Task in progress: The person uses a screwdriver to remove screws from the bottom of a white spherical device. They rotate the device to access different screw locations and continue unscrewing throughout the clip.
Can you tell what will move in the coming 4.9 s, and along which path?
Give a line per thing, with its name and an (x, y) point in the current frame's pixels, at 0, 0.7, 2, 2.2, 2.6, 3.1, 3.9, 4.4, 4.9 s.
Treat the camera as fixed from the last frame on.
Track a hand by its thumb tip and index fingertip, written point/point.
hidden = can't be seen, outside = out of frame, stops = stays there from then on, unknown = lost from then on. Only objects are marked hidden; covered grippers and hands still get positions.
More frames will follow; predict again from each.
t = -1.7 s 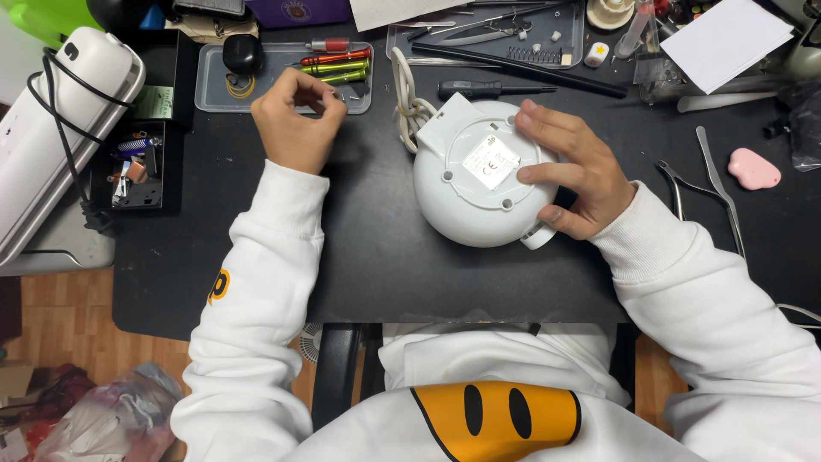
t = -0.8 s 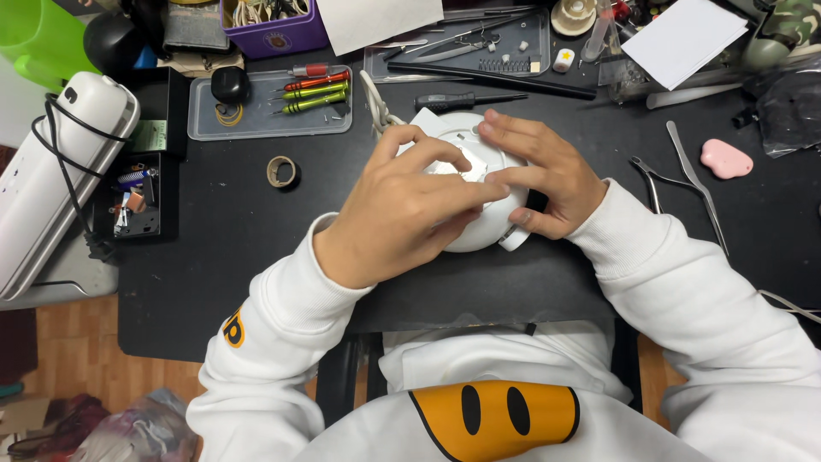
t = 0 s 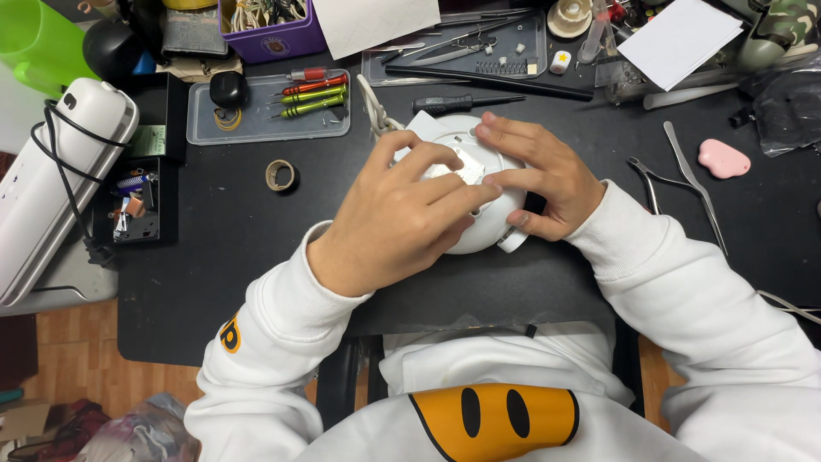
red-handled screwdriver: hidden (617, 187) (658, 121) (595, 154) (517, 169) (486, 183) (495, 223) (494, 210) (494, 198)
left hand: (462, 196)/(489, 187) (474, 226)/(482, 120) (487, 234)/(483, 120) (481, 232)/(474, 122) stops
right hand: (512, 218)/(488, 184) (639, 65)/(646, 55) (652, 143)/(711, 54) (582, 185)/(613, 79) (488, 172)/(492, 142) (471, 192)/(451, 175) (509, 222)/(446, 232) (518, 228)/(460, 231) (489, 205)/(457, 191)

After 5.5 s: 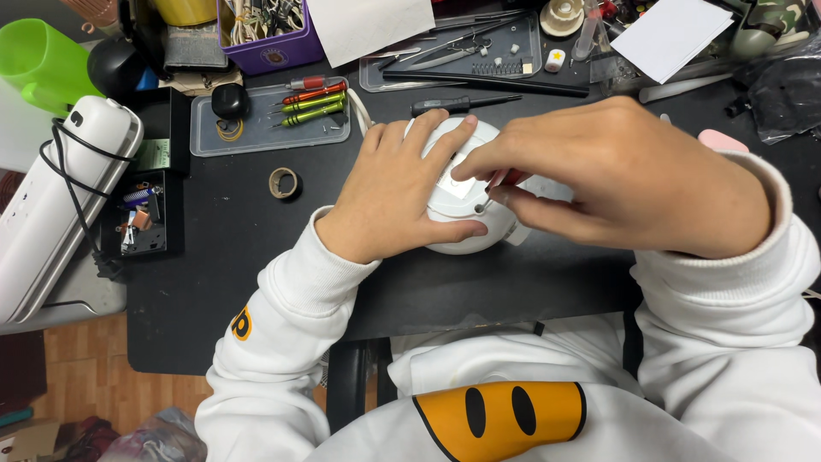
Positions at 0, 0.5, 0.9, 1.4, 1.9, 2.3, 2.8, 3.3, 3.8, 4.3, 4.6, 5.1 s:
right hand: (499, 193)/(472, 180) (524, 198)/(479, 211) (509, 206)/(486, 212) (500, 204)/(439, 194) (497, 213)/(464, 199) (483, 194)/(448, 184) (483, 192)/(445, 189) (498, 196)/(437, 181) (489, 189)/(456, 191) (506, 195)/(438, 181) (494, 184)/(441, 170) (504, 191)/(438, 139)

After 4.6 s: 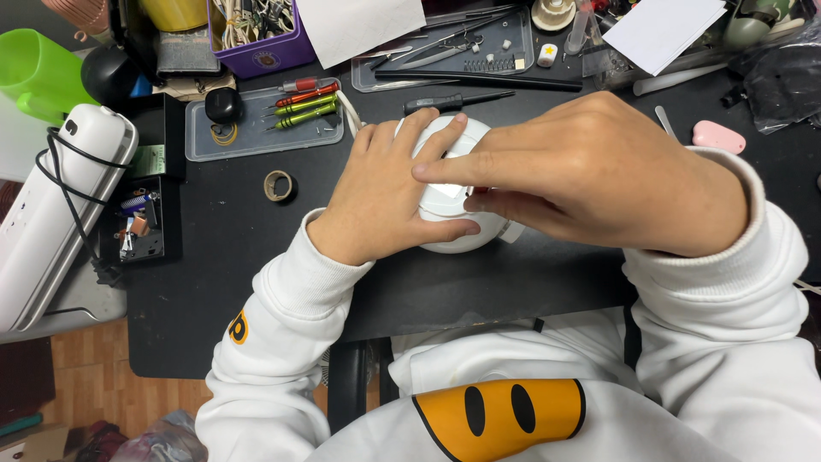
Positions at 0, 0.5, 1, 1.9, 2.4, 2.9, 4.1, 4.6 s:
white spherical device with cord: (450, 189) (451, 183) (447, 191) (446, 191) (446, 185) (447, 190) (456, 181) (462, 174)
red-handled screwdriver: (477, 191) (477, 187) (473, 189) (465, 192) (479, 181) (468, 194) (484, 155) (498, 138)
left hand: (477, 230)/(464, 120) (472, 229)/(466, 117) (477, 230)/(464, 120) (477, 230)/(464, 121) (476, 231)/(463, 121) (475, 227)/(464, 121) (491, 223)/(455, 117) (496, 206)/(452, 105)
right hand: (481, 182)/(426, 170) (492, 189)/(422, 139) (462, 187)/(428, 183) (456, 174)/(426, 184) (452, 177)/(472, 175) (476, 180)/(420, 175) (467, 160)/(469, 136) (484, 132)/(491, 108)

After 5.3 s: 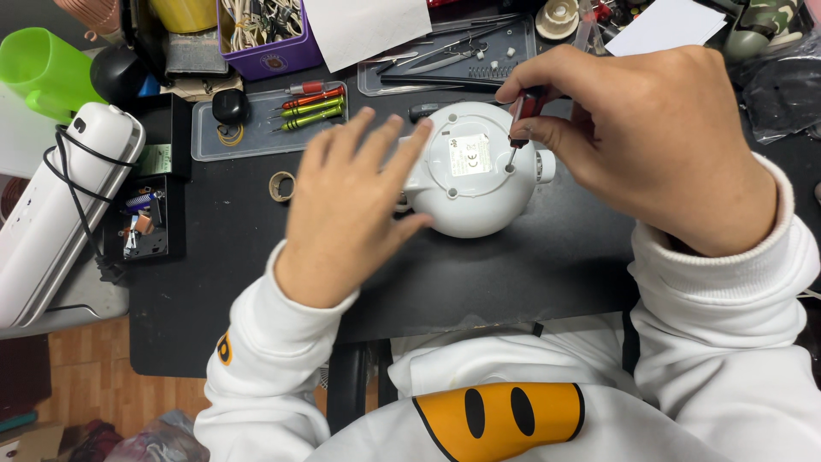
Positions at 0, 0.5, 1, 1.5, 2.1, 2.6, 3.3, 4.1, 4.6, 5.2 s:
red-handled screwdriver: (523, 121) (522, 121) (522, 121) (525, 124) (537, 121) (537, 121) (486, 155) (460, 164) (463, 167) (454, 159)
left hand: (424, 223)/(427, 125) (302, 112)/(301, 98) (314, 136)/(320, 134) (301, 111)/(293, 116) (442, 178)/(430, 176) (451, 191)/(440, 191) (445, 220)/(444, 137) (446, 222)/(439, 140) (445, 220)/(442, 137) (424, 223)/(439, 148)
right hand: (517, 114)/(514, 94) (516, 122)/(514, 97) (516, 124)/(514, 101) (521, 128)/(515, 107) (541, 105)/(537, 84) (536, 109)/(534, 92) (479, 149)/(479, 131) (462, 164)/(429, 159) (470, 168)/(446, 170) (437, 175)/(417, 126)

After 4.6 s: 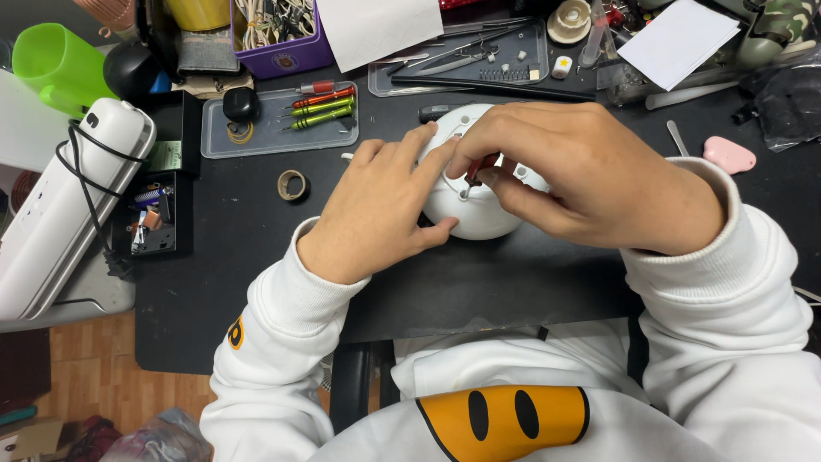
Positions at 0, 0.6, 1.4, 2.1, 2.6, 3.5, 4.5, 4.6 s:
red-handled screwdriver: (478, 168) (469, 160) (462, 171) (482, 161) (476, 147) (480, 160) (481, 169) (479, 172)
left hand: (454, 222)/(454, 139) (433, 224)/(450, 150) (432, 227)/(448, 150) (436, 226)/(451, 147) (433, 227)/(452, 148) (434, 230)/(453, 142) (433, 230)/(445, 157) (433, 230)/(450, 149)
right hand: (485, 170)/(461, 171) (452, 175)/(433, 126) (466, 172)/(424, 146) (489, 154)/(458, 158) (461, 158)/(441, 131) (472, 159)/(449, 152) (508, 160)/(464, 172) (513, 165)/(468, 179)

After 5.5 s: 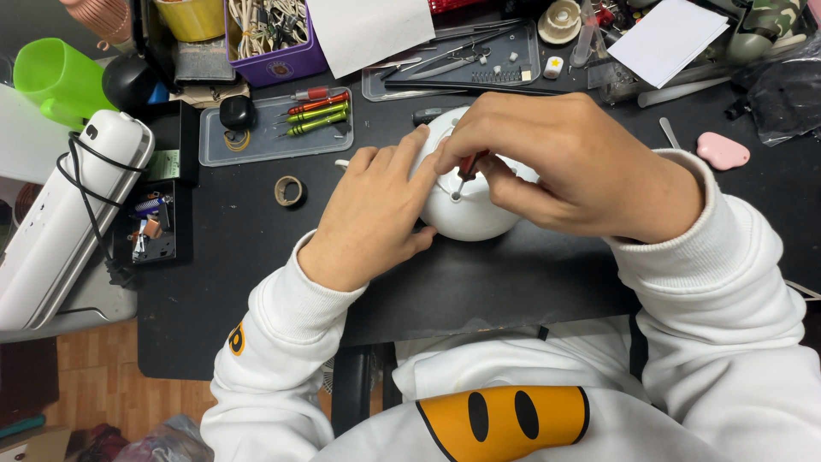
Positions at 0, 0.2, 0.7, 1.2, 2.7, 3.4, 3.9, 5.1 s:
white spherical device with cord: (471, 184) (471, 184) (470, 176) (470, 178) (461, 195) (464, 203) (468, 206) (474, 207)
red-handled screwdriver: (468, 168) (467, 176) (456, 171) (464, 175) hidden (491, 264) (539, 273) (533, 275)
left hand: (429, 229)/(447, 141) (429, 231)/(449, 143) (428, 226)/(442, 152) (431, 236)/(435, 161) (459, 266)/(437, 156) (461, 280)/(439, 171) (464, 284)/(447, 178) (471, 286)/(468, 179)
right hand: (491, 157)/(441, 164) (489, 159)/(460, 179) (449, 179)/(436, 173) (470, 173)/(441, 174) (526, 226)/(451, 257) (488, 310)/(495, 278) (550, 301)/(556, 293) (569, 290)/(553, 290)

